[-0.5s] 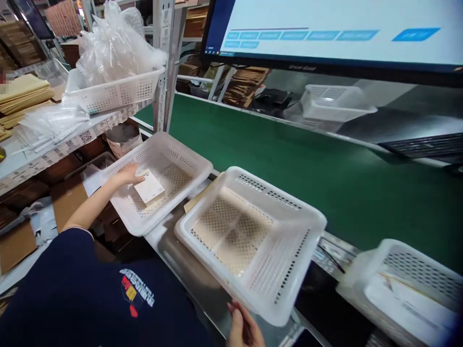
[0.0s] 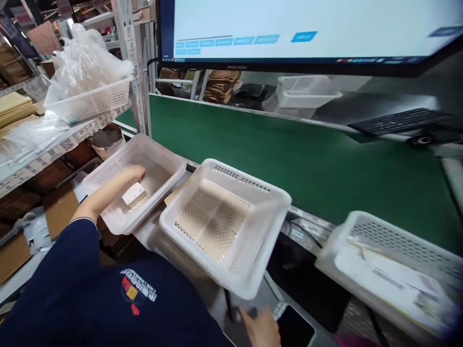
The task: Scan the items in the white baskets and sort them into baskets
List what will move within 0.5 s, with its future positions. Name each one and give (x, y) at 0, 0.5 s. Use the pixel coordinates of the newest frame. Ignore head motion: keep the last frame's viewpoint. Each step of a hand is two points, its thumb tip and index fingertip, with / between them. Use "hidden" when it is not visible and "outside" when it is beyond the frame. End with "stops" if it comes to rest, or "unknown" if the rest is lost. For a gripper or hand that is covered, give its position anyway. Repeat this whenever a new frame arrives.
left hand: (139, 182)/(142, 180) (148, 155)/(151, 154)

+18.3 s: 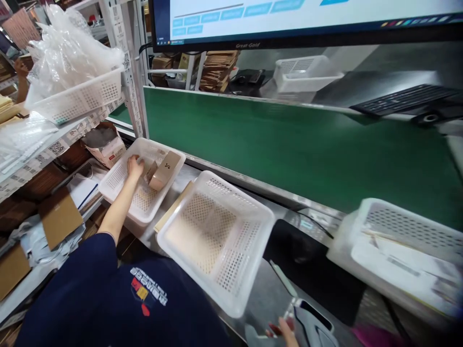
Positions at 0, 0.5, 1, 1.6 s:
grey barcode scanner: hidden (311, 317) (215, 245) (264, 275)
printed paper slip: hidden hidden (210, 200) (218, 249)
small brown cardboard box: (164, 171) (164, 171) (164, 171) (176, 159)

